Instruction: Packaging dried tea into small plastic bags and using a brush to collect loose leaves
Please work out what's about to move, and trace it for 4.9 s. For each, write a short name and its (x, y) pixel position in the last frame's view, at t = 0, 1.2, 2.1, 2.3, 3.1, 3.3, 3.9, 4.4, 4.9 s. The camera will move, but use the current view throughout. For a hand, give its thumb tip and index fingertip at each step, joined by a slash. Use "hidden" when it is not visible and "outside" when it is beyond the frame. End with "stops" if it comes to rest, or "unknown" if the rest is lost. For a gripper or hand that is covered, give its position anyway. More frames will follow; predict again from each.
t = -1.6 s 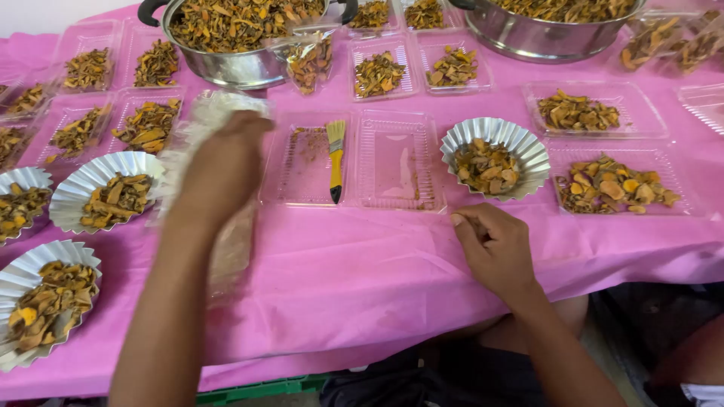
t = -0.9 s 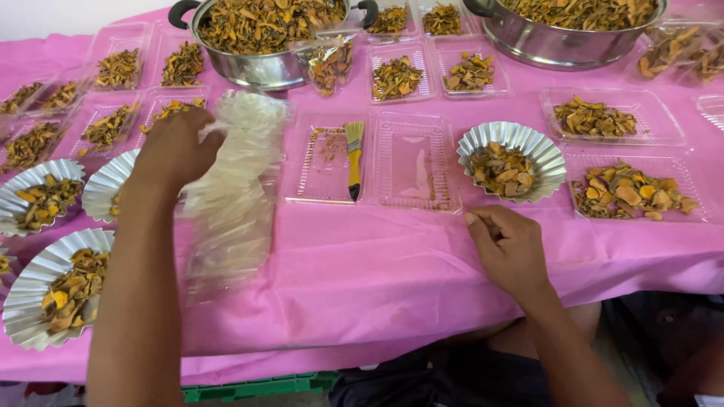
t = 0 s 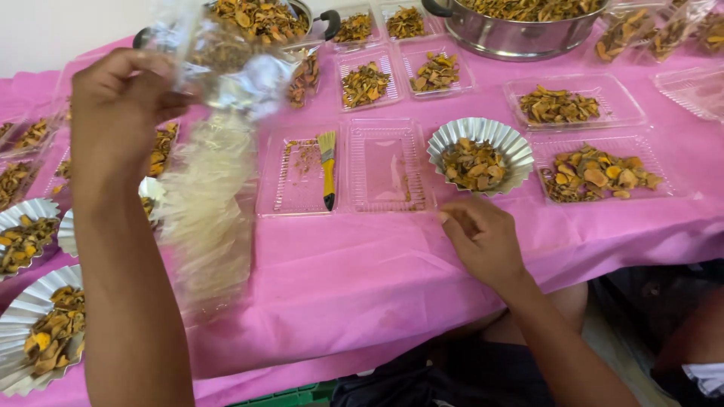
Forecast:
small clear plastic bag: (215, 62) (453, 95) (453, 124) (452, 127) (445, 80) (441, 76) (455, 72) (430, 85) (426, 87)
left hand: (170, 72)/(179, 69) (429, 81)/(409, 103) (421, 113)/(441, 132) (438, 124)/(424, 137) (419, 97)/(390, 102) (414, 96)/(387, 98) (425, 94)/(393, 94) (400, 102)/(403, 108) (396, 104)/(395, 110)
right hand: (443, 217)/(442, 210) (413, 108)/(496, 42) (412, 118)/(478, 74) (407, 127)/(473, 77) (459, 97)/(472, 102) (472, 92)/(477, 96) (481, 84)/(494, 94) (471, 104)/(475, 106) (473, 111)/(480, 113)

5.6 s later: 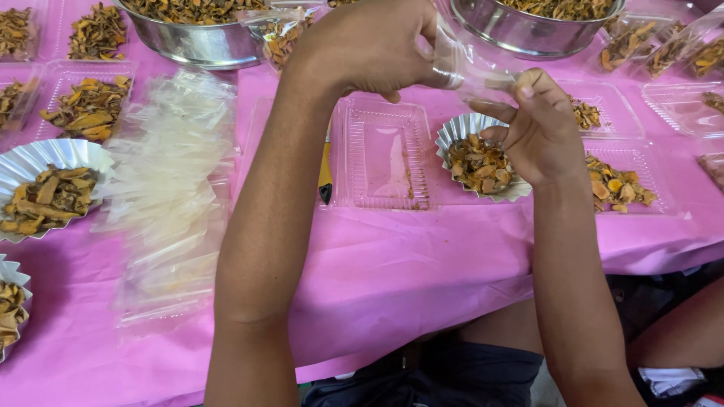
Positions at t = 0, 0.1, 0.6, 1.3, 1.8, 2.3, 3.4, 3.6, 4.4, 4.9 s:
small clear plastic bag: (475, 62) (475, 62) (476, 57) (487, 59) (483, 57) (487, 57) (490, 67) (493, 67) (519, 87) (558, 113)
left hand: (439, 82)/(415, 83) (442, 83)/(431, 96) (437, 75)/(423, 82) (448, 81)/(415, 77) (443, 79)/(422, 84) (448, 78)/(449, 85) (458, 69)/(458, 76) (455, 71)/(457, 72) (505, 104)/(471, 118) (539, 104)/(496, 112)
right hand: (516, 87)/(518, 94) (527, 88)/(523, 97) (520, 92)/(518, 79) (518, 91)/(526, 91) (519, 91)/(528, 89) (512, 94)/(526, 94) (512, 105)/(533, 75) (512, 115)/(520, 86) (455, 137)/(556, 18) (508, 119)/(569, 50)

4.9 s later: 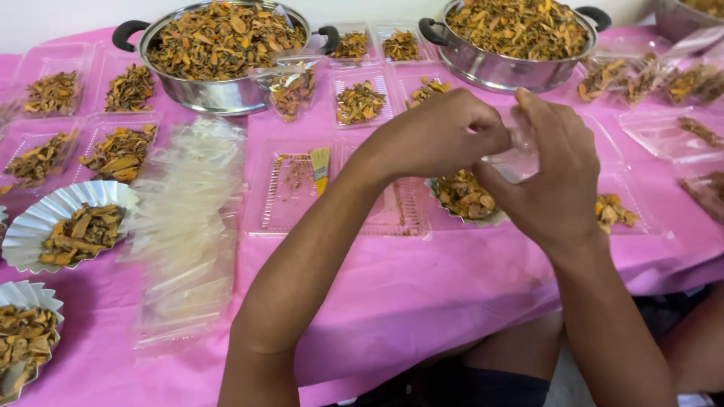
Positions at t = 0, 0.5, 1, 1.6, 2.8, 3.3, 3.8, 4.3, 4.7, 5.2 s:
small clear plastic bag: (516, 147) (564, 224) (566, 217) (445, 117) (432, 144) (422, 143) (424, 147) (425, 148) (428, 148) (419, 147)
fluted metal bowl: (469, 188) (471, 183) (459, 170) (385, 179) (391, 182) stops
pinch of dried tea pieces: hidden hidden hidden hidden hidden hidden hidden hidden (379, 164) (393, 136)
left hand: (498, 140)/(461, 149) (452, 217)/(455, 209) (427, 208)/(439, 201) (359, 217)/(370, 218) (380, 178)/(385, 173) (399, 137)/(392, 115) (390, 149)/(383, 161) (377, 197)/(382, 190) (374, 161)/(371, 170) (391, 140)/(376, 136)
right hand: (478, 153)/(519, 95) (545, 228)/(559, 179) (546, 238)/(583, 174) (424, 145)/(453, 84) (413, 182)/(419, 120) (402, 181)/(418, 115) (406, 177)/(424, 117) (408, 176)/(426, 120) (409, 177)/(425, 118) (399, 178)/(420, 118)

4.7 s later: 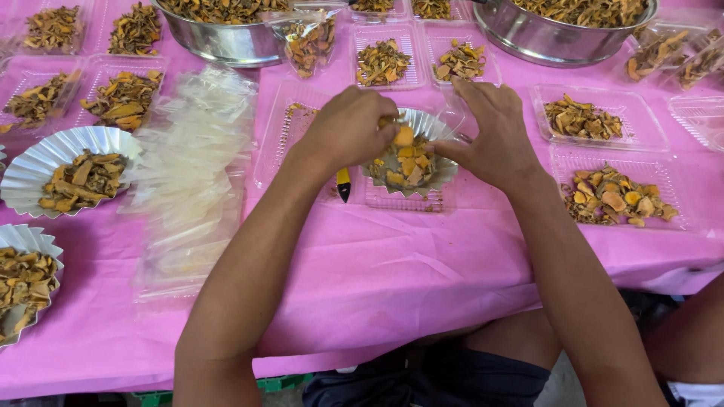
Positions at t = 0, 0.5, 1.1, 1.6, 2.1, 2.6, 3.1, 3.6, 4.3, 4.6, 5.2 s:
small clear plastic bag: (452, 118) (443, 117) (439, 127) (438, 123) (444, 115) (448, 118) (488, 100) (465, 110) (462, 111) (449, 116) (449, 116)
pinch of dried tea pieces: (397, 131) (416, 102) (426, 126) (433, 123) (438, 114) hidden hidden hidden hidden hidden hidden
orange dried tea slice: hidden hidden hidden hidden hidden hidden hidden hidden (407, 118) (416, 104) (439, 110)
left hand: (392, 127)/(388, 137) (413, 106)/(397, 100) (406, 124)/(393, 135) (401, 106)/(417, 104) (397, 108)/(433, 89) (404, 135)/(439, 115) (404, 175)/(393, 153) (406, 177)/(407, 156) (396, 127)/(392, 128) (407, 115)/(409, 113) (421, 103)/(427, 96)
right hand: (428, 149)/(453, 83) (417, 149)/(448, 83) (414, 154)/(439, 89) (411, 153)/(445, 85) (417, 144)/(456, 77) (418, 144)/(457, 76) (447, 100)/(499, 59) (427, 122)/(472, 69) (426, 131)/(474, 69) (414, 150)/(453, 78) (414, 139)/(462, 71)

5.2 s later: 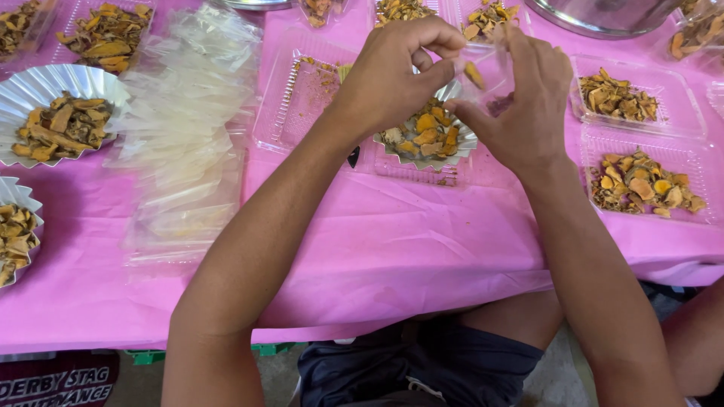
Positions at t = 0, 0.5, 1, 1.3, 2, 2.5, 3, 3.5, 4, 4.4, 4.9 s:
small clear plastic bag: (484, 81) (541, 62) (531, 65) (502, 72) (489, 81) (483, 83) (485, 84) (486, 83) (562, 60) (544, 72) (537, 60)
pinch of dried tea pieces: hidden hidden (435, 97) (439, 41) (467, 26) (468, 29) (473, 36) hidden hidden hidden hidden
left hand: (458, 63)/(466, 55) (415, 135)/(418, 117) (436, 114)/(417, 110) (455, 54)/(444, 61) (483, 38)/(487, 27) (482, 41)/(479, 21) (487, 47)/(479, 31) (477, 53)/(491, 46) (425, 86)/(429, 100) (435, 136)/(434, 117) (426, 108)/(429, 111)
right hand: (442, 107)/(507, 28) (542, 48)/outside (494, 62)/(563, 5) (452, 99)/(526, 24) (441, 97)/(509, 35) (435, 107)/(500, 37) (441, 100)/(504, 33) (448, 95)/(500, 34) (588, 44)/(573, 25) (553, 56)/(568, 12) (498, 65)/(563, 13)

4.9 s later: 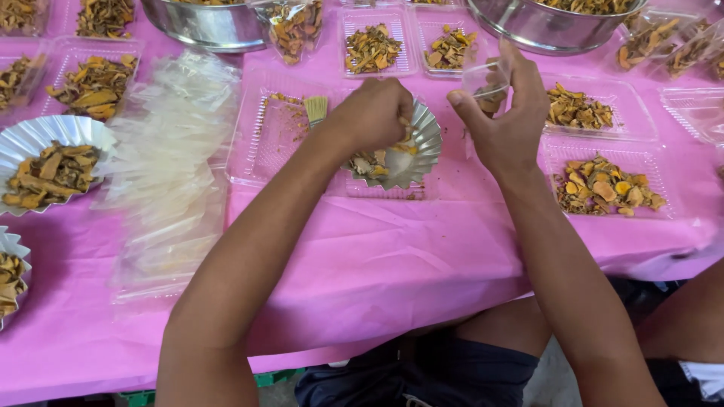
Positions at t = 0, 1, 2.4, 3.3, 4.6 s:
small clear plastic bag: (486, 84) (459, 96) (455, 100) (455, 103) (492, 55)
pinch of dried tea pieces: (404, 127) (451, 39) (447, 68) (452, 106) hidden
left hand: (395, 132)/(398, 135) (433, 39)/(456, 14) (443, 75)/(447, 61) (458, 75)/(430, 106) (441, 81)/(433, 97)
right hand: (453, 91)/(504, 42) (423, 105)/(471, 59) (412, 114)/(468, 60) (424, 109)/(457, 62) (532, 60)/(518, 41)

